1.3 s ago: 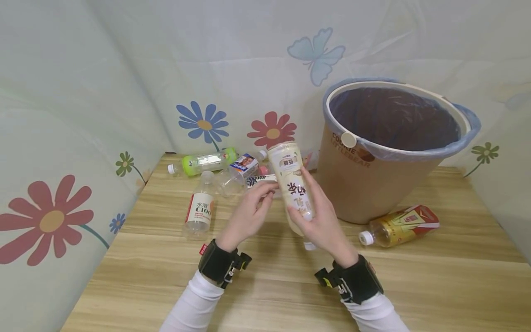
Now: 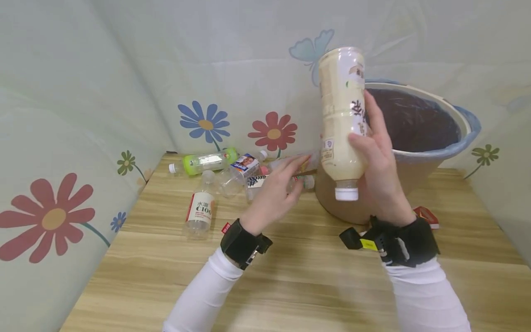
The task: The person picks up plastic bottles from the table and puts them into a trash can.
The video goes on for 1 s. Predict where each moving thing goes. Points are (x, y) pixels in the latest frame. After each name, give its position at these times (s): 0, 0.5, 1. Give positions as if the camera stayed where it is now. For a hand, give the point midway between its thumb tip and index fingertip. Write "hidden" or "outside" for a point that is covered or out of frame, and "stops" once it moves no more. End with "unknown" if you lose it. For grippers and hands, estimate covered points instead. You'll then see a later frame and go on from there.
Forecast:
cream milk tea bottle: (344, 120) (405, 82) (408, 84)
left hand: (309, 167) (341, 155) (343, 159)
right hand: (357, 114) (412, 74) (407, 76)

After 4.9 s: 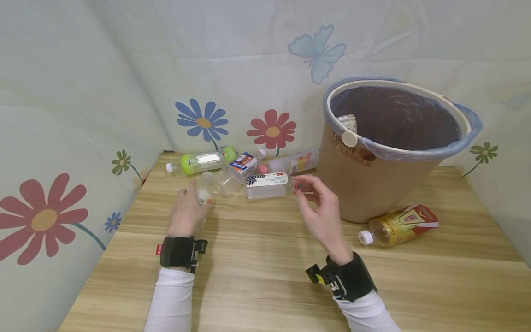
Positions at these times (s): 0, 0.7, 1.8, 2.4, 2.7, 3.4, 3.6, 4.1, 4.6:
clear C100 bottle with white and red label: (203, 196) (220, 188) (272, 200) (272, 197) (275, 192) (293, 180) (295, 181) (304, 163) (359, 86)
left hand: (208, 190) (229, 177) (269, 184) (266, 181) (267, 182) (273, 185) (277, 187) (285, 176) (318, 158)
right hand: (299, 185) (298, 186) (280, 201) (283, 196) (283, 193) (294, 182) (297, 180) (307, 161) (364, 86)

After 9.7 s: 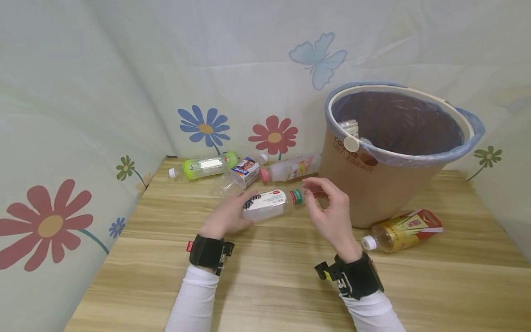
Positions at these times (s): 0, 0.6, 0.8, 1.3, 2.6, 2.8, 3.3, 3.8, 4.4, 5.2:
square clear bottle with green neck band: (270, 203) (270, 202) (273, 203) (272, 204) (283, 211) (279, 213) (287, 208) (290, 202) (299, 195) (381, 79)
left hand: (260, 205) (263, 203) (265, 200) (267, 191) (272, 174) (277, 177) (272, 170) (264, 167) (269, 173) (336, 163)
right hand: (308, 186) (306, 187) (305, 187) (307, 186) (285, 195) (288, 193) (285, 195) (291, 191) (301, 178) (390, 59)

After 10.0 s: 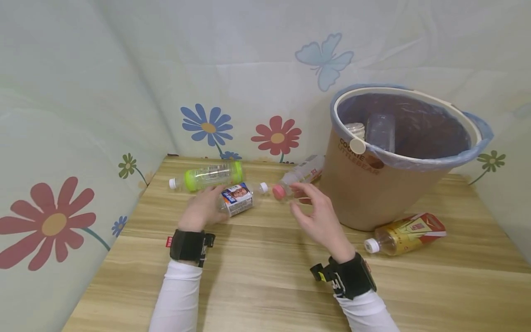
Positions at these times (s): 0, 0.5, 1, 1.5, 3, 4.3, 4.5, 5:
clear bottle with blue and orange label: (232, 200) (235, 200) (236, 200) (244, 193) (290, 176) (292, 182) (296, 177) (327, 134)
left hand: (234, 199) (239, 198) (239, 199) (248, 191) (284, 176) (274, 178) (273, 176) (293, 166)
right hand: (294, 194) (293, 194) (292, 194) (294, 193) (305, 177) (301, 180) (306, 177) (342, 134)

